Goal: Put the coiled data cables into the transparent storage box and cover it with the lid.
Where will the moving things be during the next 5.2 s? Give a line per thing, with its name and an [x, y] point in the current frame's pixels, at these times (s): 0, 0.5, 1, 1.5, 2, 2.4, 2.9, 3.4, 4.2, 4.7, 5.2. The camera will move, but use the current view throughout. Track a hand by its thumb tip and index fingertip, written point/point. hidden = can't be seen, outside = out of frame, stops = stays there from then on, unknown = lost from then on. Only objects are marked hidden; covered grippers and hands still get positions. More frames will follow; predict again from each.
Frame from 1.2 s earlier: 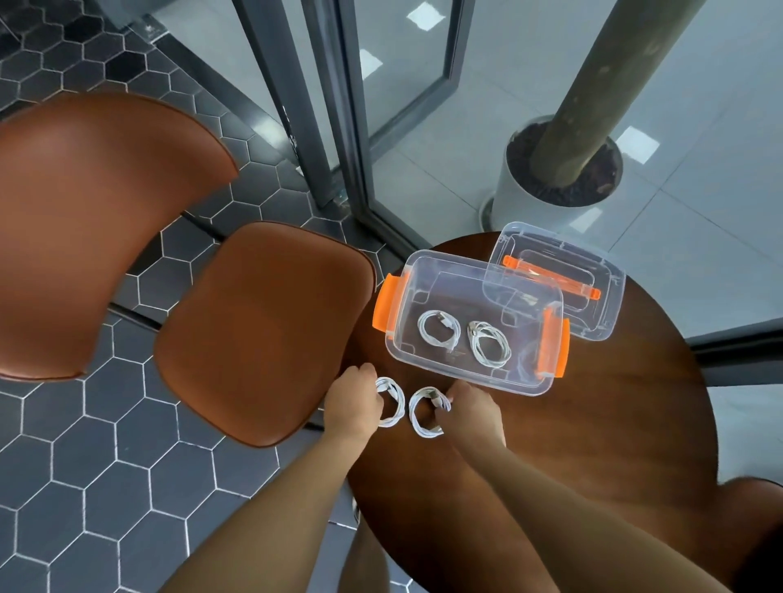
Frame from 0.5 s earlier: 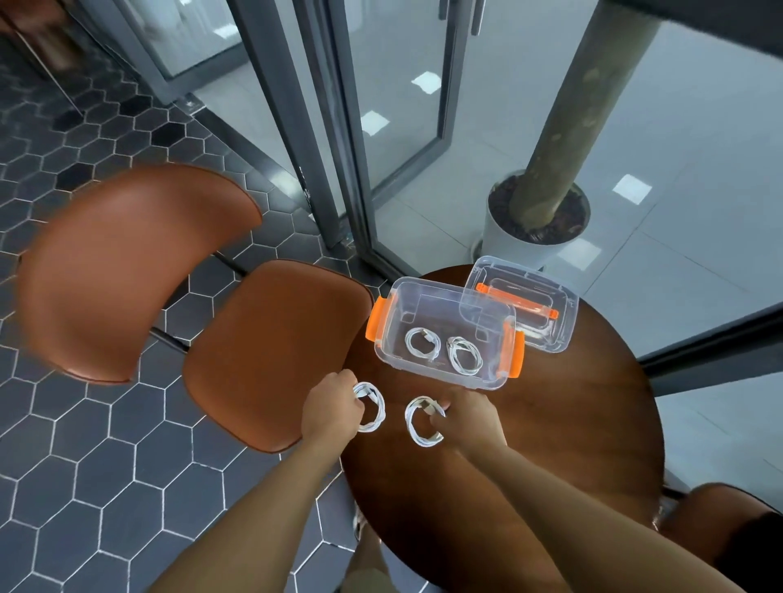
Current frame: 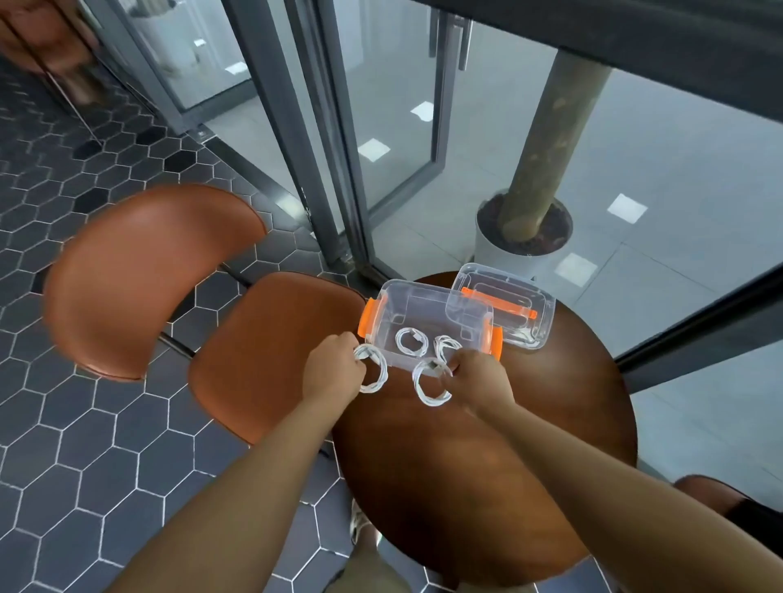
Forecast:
coiled white data cable: [368, 368] [395, 328] [418, 332] stops
coiled white data cable: [432, 381] [443, 341] [446, 349] stops
clear lid with orange handle: [500, 304] [500, 304] [500, 304] [500, 304] [500, 304] [500, 304] [499, 302] [499, 303] [495, 274] [488, 278] [453, 288]
left hand: [352, 357]/[354, 354] [383, 315]/[386, 302] [404, 315]/[413, 311] [403, 321]/[411, 319] [420, 317]/[423, 302] [449, 283]/[445, 277] [454, 282]/[449, 283] [454, 280]/[456, 285] [432, 229]/[444, 247] [434, 255]/[436, 236] [401, 263]/[403, 257]
right hand: [440, 371]/[448, 375] [449, 330]/[457, 333] [464, 334]/[461, 339] [458, 330]/[452, 332] [458, 322]/[452, 316] [516, 300]/[513, 300] [541, 323]/[553, 332] [551, 334]/[547, 331] [567, 292]/[550, 299] [537, 300]/[540, 299] [510, 302]/[517, 284]

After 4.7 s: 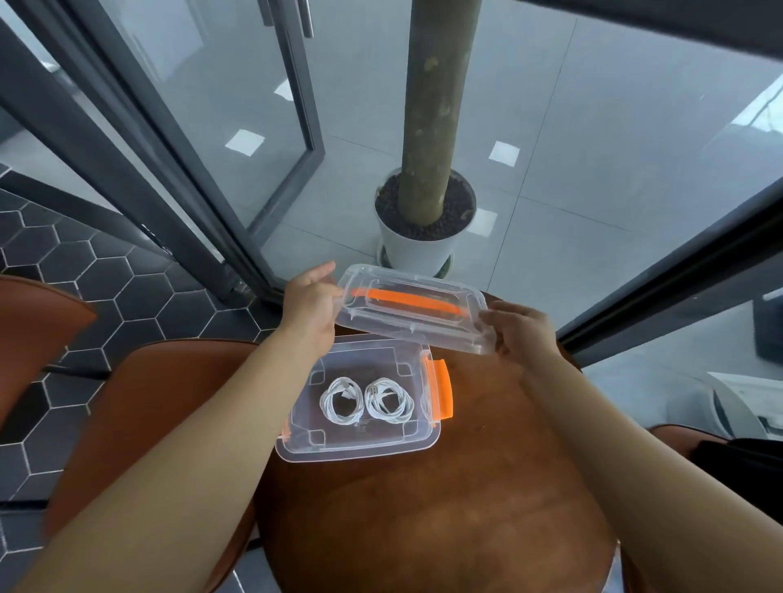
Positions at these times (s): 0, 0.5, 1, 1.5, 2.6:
clear lid with orange handle: [412, 306] [373, 337] [356, 386] [355, 396] [356, 396]
left hand: [338, 300]/[333, 270] [295, 330]/[295, 317] [282, 365]/[290, 373] [281, 382]/[282, 383] [279, 394]/[283, 391]
right hand: [478, 324]/[480, 320] [449, 343]/[451, 314] [424, 387]/[430, 353] [417, 391]/[430, 361] [425, 398]/[430, 393]

